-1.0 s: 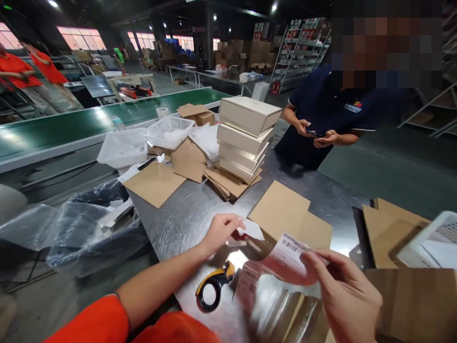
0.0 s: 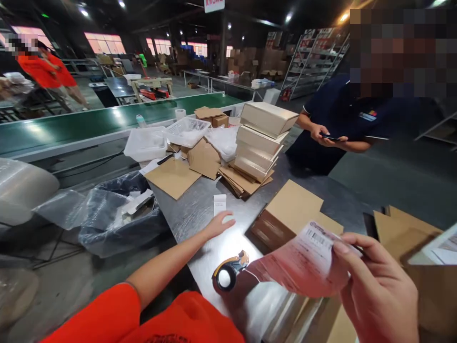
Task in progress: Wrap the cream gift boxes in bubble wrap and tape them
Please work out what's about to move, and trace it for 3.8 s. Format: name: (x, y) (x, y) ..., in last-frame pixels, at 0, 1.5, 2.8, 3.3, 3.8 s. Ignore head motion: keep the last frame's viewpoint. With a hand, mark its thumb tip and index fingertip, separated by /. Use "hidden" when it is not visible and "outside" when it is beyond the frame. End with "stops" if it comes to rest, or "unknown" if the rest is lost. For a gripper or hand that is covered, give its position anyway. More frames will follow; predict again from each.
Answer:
strip of shipping labels: (296, 264) (275, 243) (286, 223) outside (309, 321)
brown cardboard box: (286, 213) (286, 213) (298, 216) (338, 256) outside
left hand: (237, 222)/(235, 217) (280, 239)/(271, 243) (290, 220)/(281, 221) outside (284, 331)/(280, 340)
right hand: (335, 235)/(339, 235) (308, 196)/(308, 203) (297, 215)/(294, 215) unknown

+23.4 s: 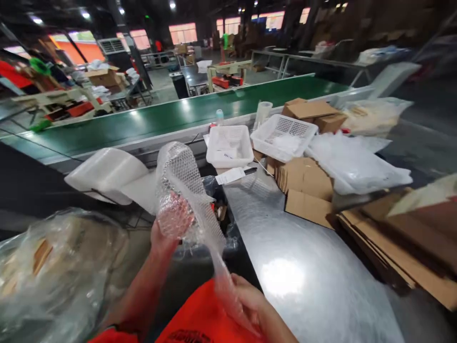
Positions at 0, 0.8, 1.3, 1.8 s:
bubble wrap sheet from roll: hidden (291, 295) (298, 309) (294, 299)

